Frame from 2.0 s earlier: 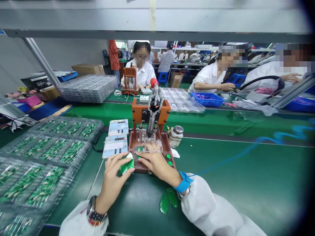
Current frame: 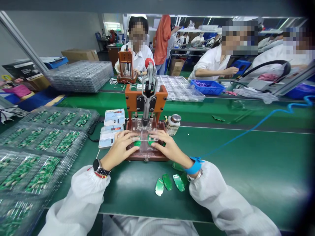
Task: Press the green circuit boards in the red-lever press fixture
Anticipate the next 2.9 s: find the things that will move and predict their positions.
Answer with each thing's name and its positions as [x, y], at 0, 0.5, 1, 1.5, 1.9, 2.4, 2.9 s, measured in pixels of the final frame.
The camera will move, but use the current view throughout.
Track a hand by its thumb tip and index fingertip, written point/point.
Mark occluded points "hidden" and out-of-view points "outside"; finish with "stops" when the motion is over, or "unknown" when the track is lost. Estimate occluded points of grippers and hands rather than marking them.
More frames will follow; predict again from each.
red-handled press lever: [149, 63] [149, 63] [149, 63] [151, 55] [155, 39] [150, 123] [148, 121]
left hand: [138, 146]/[140, 140] [137, 145]/[141, 140] [138, 146]/[137, 128] [136, 145]/[135, 127] [129, 140]/[128, 125] [122, 142]/[121, 121] [116, 143]/[118, 119]
right hand: [150, 144]/[147, 138] [150, 146]/[145, 141] [176, 78]/[170, 73] unknown

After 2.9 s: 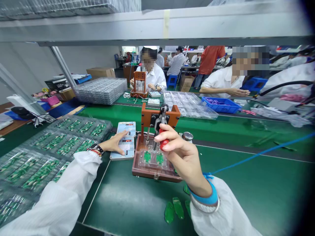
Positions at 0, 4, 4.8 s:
green circuit boards: hidden [53, 185] [152, 193]
left hand: [126, 155]/[130, 131] [54, 187]/[48, 187] [145, 193]/[155, 200]
right hand: [164, 148]/[162, 152] [160, 151]/[162, 155] [157, 149]/[154, 147]

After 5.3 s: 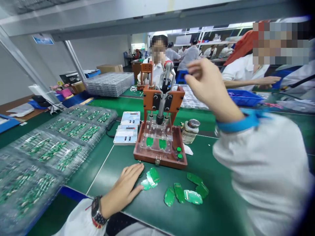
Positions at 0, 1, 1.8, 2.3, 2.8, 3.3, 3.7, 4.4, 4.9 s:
green circuit board: [149, 142] [149, 141] hidden hidden [220, 131] [220, 131] [220, 131] [220, 131] hidden
green circuit board: [145, 186] [139, 179] [138, 179] [138, 178] [137, 177] [136, 182] [139, 187] [144, 184] [141, 187]
green circuit board: [149, 183] [149, 183] [149, 183] [149, 183] [149, 183] [147, 189] [148, 185] [151, 180] [151, 183]
green circuit boards: [154, 176] [154, 176] [154, 176] [154, 176] [152, 179] [166, 175] stops
left hand: [142, 187]/[146, 167] [141, 192]/[146, 167] [139, 183]/[142, 168] [137, 179]/[142, 170] [136, 181]/[143, 172] [137, 191]/[142, 173] [143, 193]/[147, 174] [146, 190]/[149, 171] [147, 190]/[146, 176]
right hand: [185, 76]/[183, 72] [148, 145]/[143, 140] [224, 125]/[224, 127] [208, 135]/[199, 130] [161, 179]/[153, 173] [151, 190]/[146, 188] [155, 184]/[145, 179] [159, 182]/[153, 177] [152, 188]/[145, 182]

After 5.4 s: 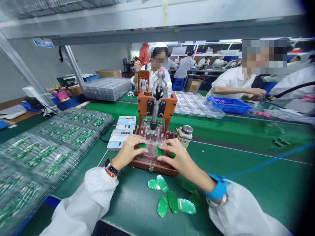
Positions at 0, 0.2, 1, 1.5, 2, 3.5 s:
red-handled press lever: [161, 72] [161, 72] [161, 72] [161, 72] [163, 65] [154, 116]
left hand: [149, 149]/[149, 143] [144, 149]/[148, 146] [143, 148]/[147, 140] [144, 149]/[147, 140] [140, 148]/[143, 136] [122, 146]/[127, 123]
right hand: [157, 160]/[156, 150] [156, 155]/[155, 148] [167, 139]/[162, 138] [178, 114]/[174, 112] [159, 48]/[155, 62] [154, 133]/[149, 122]

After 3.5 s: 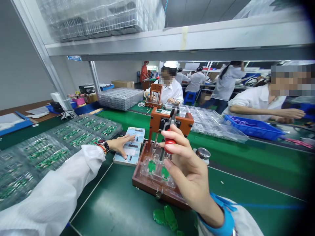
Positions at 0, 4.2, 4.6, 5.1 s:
red-handled press lever: [170, 141] [171, 142] [169, 143] [182, 83]
green circuit board: hidden [60, 156] [61, 154] [120, 191]
left hand: [127, 159]/[135, 135] [64, 152]/[63, 153] [67, 153]/[63, 153] [110, 185]/[115, 188]
right hand: [167, 159]/[165, 150] [168, 158]/[165, 157] [162, 154]/[159, 148] [180, 67]/[178, 63]

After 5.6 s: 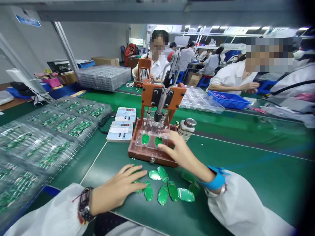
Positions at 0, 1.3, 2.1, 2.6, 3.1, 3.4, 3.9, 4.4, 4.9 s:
green circuit board: hidden [124, 179] [133, 199] [137, 140] [145, 139] stops
green circuit board: [138, 188] [135, 190] [135, 190] [135, 190] [154, 160] [164, 145] [155, 140] [158, 142] [159, 141]
left hand: [129, 185]/[148, 187] [124, 181]/[128, 174] [132, 204]/[143, 189] [142, 146]/[144, 134] [148, 144]/[152, 137] [147, 143]/[152, 135] [146, 143]/[151, 131] [145, 143]/[151, 131] [141, 140]/[144, 130]
right hand: [162, 141]/[161, 138] [143, 143]/[139, 137] [207, 124]/[205, 121] [163, 175]/[155, 176] unknown

